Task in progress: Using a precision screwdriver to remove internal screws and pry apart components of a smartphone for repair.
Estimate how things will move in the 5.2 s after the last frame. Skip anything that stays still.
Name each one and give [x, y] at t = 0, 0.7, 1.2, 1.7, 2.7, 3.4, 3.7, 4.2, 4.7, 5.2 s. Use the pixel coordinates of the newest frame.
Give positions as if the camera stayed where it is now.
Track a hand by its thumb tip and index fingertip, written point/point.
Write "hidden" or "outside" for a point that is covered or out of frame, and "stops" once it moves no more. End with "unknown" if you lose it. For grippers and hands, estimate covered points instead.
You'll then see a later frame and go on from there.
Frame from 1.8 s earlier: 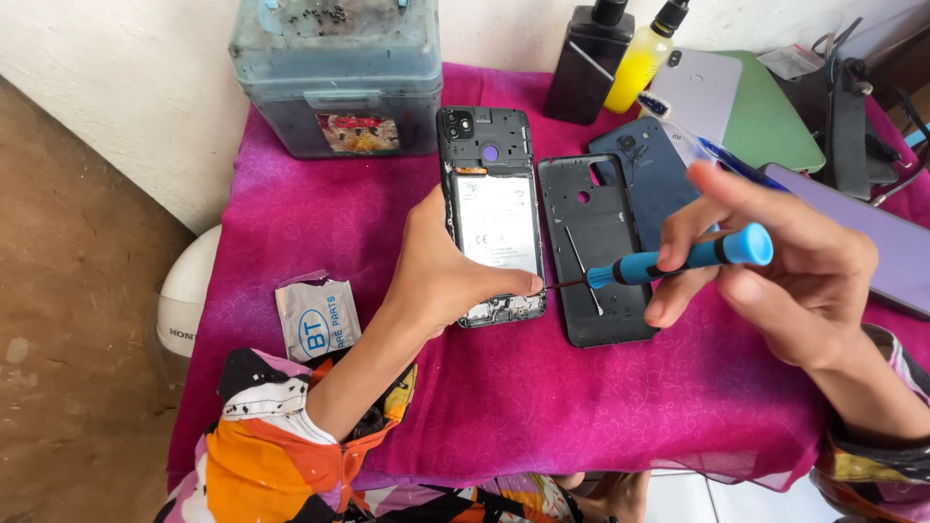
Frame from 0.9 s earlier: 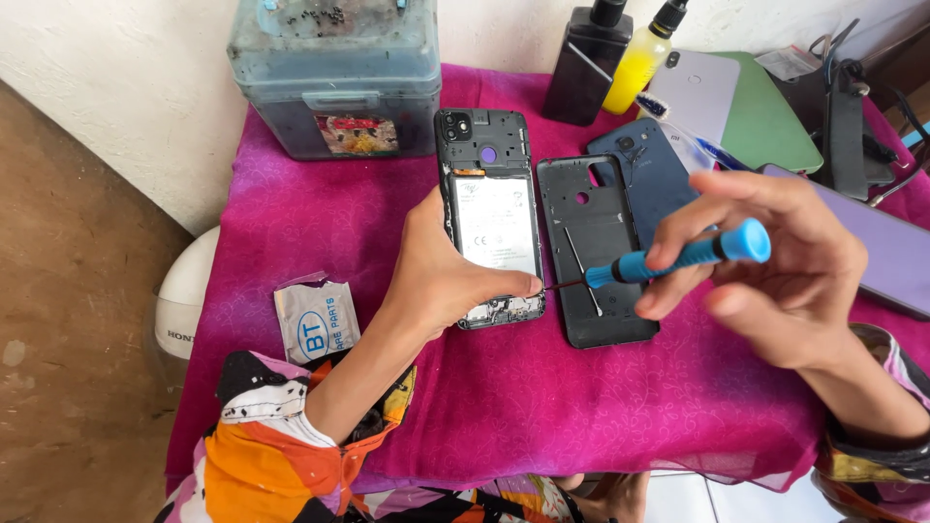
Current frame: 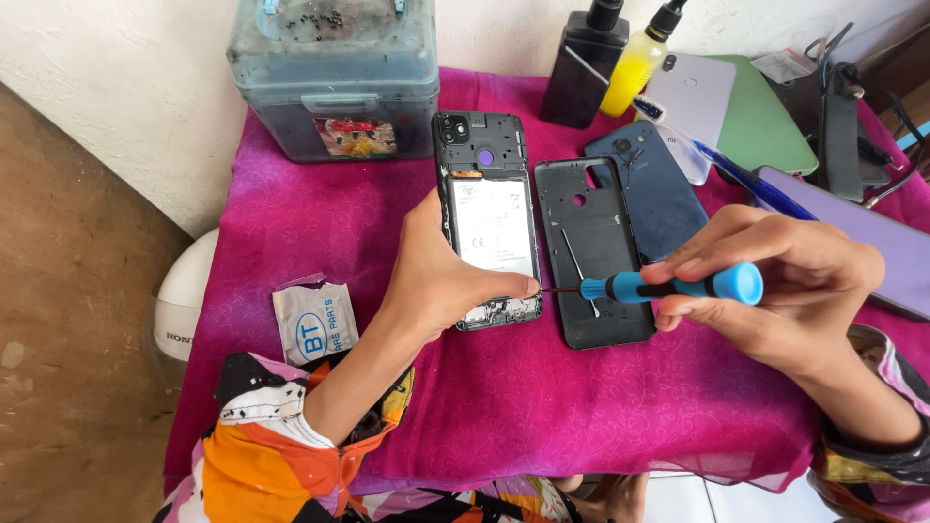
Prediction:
blue precision screwdriver: [663, 286] [665, 274] [664, 269] [667, 258] [663, 259] [666, 270] [665, 270] [668, 269] [794, 182] [685, 215]
right hand: [664, 309]/[689, 269] [642, 287]/[668, 248] [672, 290]/[665, 262] [658, 274]/[676, 245] [676, 269]/[655, 256] [647, 294]/[672, 274] [643, 299]/[680, 287] [637, 295]/[676, 275] [798, 183]/[821, 165] [672, 215]/[709, 203]

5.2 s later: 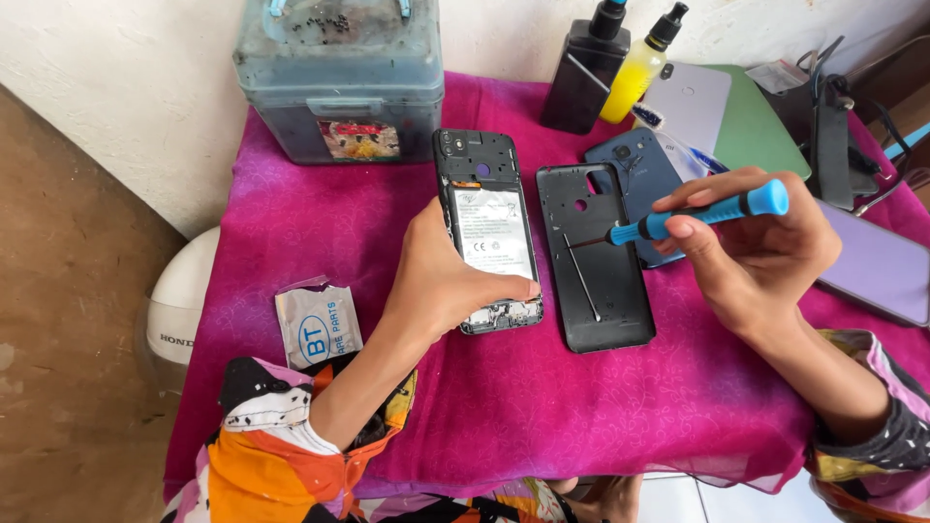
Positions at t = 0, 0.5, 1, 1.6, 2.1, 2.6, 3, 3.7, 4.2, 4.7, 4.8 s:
blue precision screwdriver: [686, 219] [671, 225] [713, 193] [710, 190] [712, 192] [712, 191] [735, 196] [710, 250] [711, 255] [697, 281] [699, 276]
opened smartphone with white battery: [488, 230] [485, 234] [490, 247] stops
left hand: [534, 290]/[493, 222] [529, 291]/[487, 225] [525, 293]/[457, 239] [444, 198]/[444, 177] [572, 298]/[570, 247] [568, 272]/[572, 256] [562, 266]/[563, 257] [542, 259]/[549, 261] stops
right hand: [674, 219]/[709, 208] [657, 228]/[689, 212] [719, 178]/[726, 176] [736, 162]/[728, 166] [745, 161]/[729, 176] [741, 165]/[728, 173] [773, 180]/[760, 173] [722, 255]/[748, 237] [720, 258]/[747, 241] [691, 296]/[738, 274] [692, 291]/[743, 271]

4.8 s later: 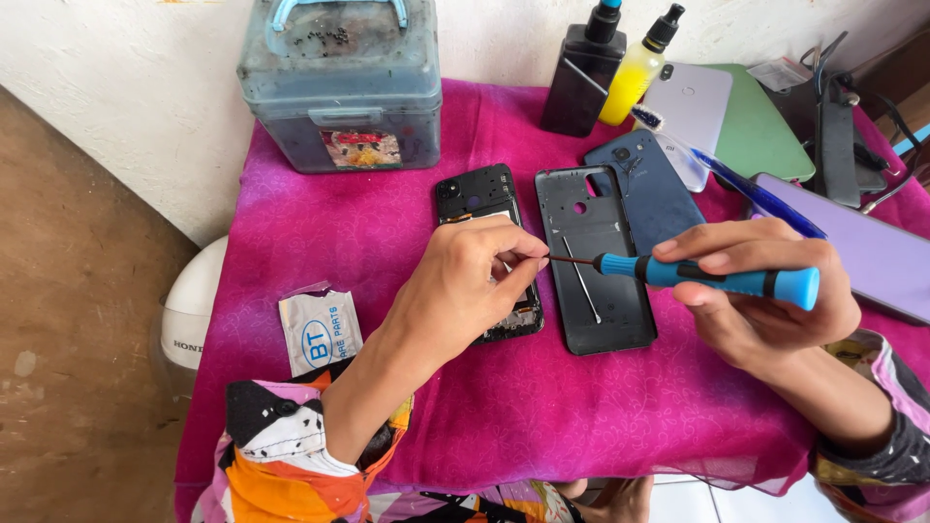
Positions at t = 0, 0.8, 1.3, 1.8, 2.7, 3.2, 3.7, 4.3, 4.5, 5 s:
blue precision screwdriver: [689, 275] [754, 219] [795, 208] [787, 244] [700, 302] [691, 301] [683, 283] [692, 282] [695, 286] [702, 296]
opened smartphone with white battery: [488, 254] [487, 259] [472, 248] [520, 221] [540, 233] [540, 234] [538, 231] stops
left hand: [536, 260]/[543, 262] [496, 265]/[446, 238] [480, 250]/[443, 213] [520, 225]/[512, 175] [543, 282]/[526, 218] [542, 282]/[526, 218] [538, 279]/[527, 210] [534, 277]/[518, 204] [535, 276]/[517, 201] [536, 275]/[510, 216]
right hand: [683, 289]/[732, 269] [773, 218]/[802, 202] [832, 207]/[845, 186] [830, 253]/[858, 227] [714, 316]/[726, 279] [696, 315]/[712, 278] [666, 303]/[715, 217] [702, 291]/[765, 228] [715, 296]/[780, 231] [717, 311]/[783, 246]

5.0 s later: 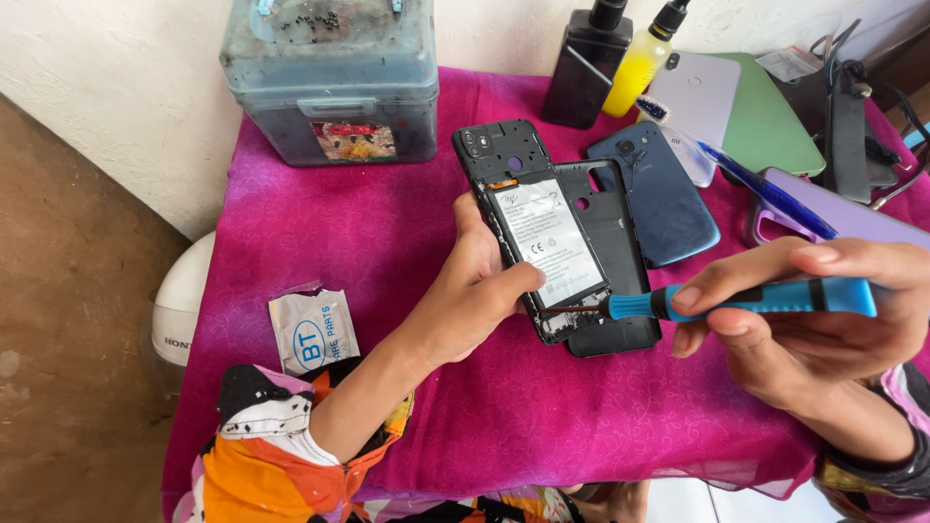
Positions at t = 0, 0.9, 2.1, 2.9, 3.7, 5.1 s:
blue precision screwdriver: [718, 302] [744, 262] [755, 256] [769, 266] [775, 271] [781, 274]
opened smartphone with white battery: [536, 231] [461, 241] [536, 273] stops
left hand: [540, 275]/[513, 213] [459, 259]/[430, 225] [559, 294]/[561, 294] [554, 282]/[559, 291] stops
right hand: [733, 318]/[809, 251] [769, 257]/[846, 207] [796, 257]/[875, 203] [830, 275]/[896, 210] [837, 286]/[912, 218] [838, 285]/[921, 228]

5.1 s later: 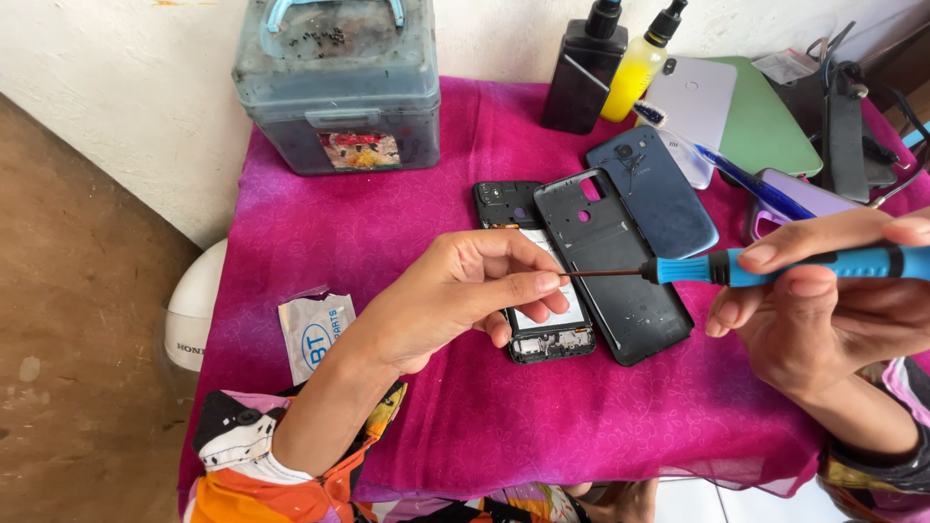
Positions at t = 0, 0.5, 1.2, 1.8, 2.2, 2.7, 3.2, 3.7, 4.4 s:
blue precision screwdriver: [767, 267] [767, 266] [761, 273] [666, 276] [701, 267] [742, 258] [765, 251] [723, 280] [689, 293]
opened smartphone with white battery: [533, 272] [533, 272] [533, 272] [533, 272] [531, 273] [504, 246] [527, 221] [545, 234] [542, 232]
left hand: [550, 283]/[557, 283] [550, 278]/[559, 278] [551, 280]/[559, 281] [508, 257]/[487, 272] [517, 271]/[485, 252] [475, 231]/[471, 205] [530, 235]/[535, 188] [551, 264]/[537, 201] [550, 262]/[537, 203]
right hand: [821, 277]/[897, 220] [825, 279]/[900, 219] [802, 283]/[881, 230] [689, 281]/[719, 193] [736, 266]/[773, 187] [795, 255]/[838, 172] [819, 246]/[865, 161] [765, 291]/[811, 249] [721, 305]/[763, 271]

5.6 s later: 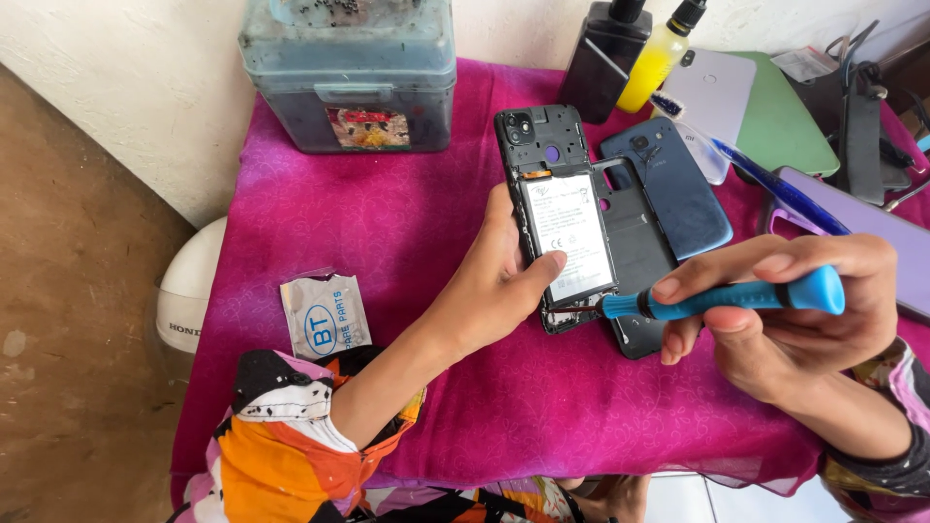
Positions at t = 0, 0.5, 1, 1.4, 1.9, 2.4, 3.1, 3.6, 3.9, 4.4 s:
blue precision screwdriver: [703, 299] [703, 304] [700, 307] [697, 318] [700, 312] [696, 313] [695, 288] [706, 286] [704, 298] [698, 304]
right hand: [736, 320]/[777, 274] [734, 328]/[776, 277] [718, 330]/[772, 285] [725, 336]/[722, 303] [691, 341]/[721, 300] [686, 342]/[694, 295] [697, 312]/[694, 272] [697, 314]/[713, 216] [735, 313]/[703, 272] [790, 325]/[732, 276]

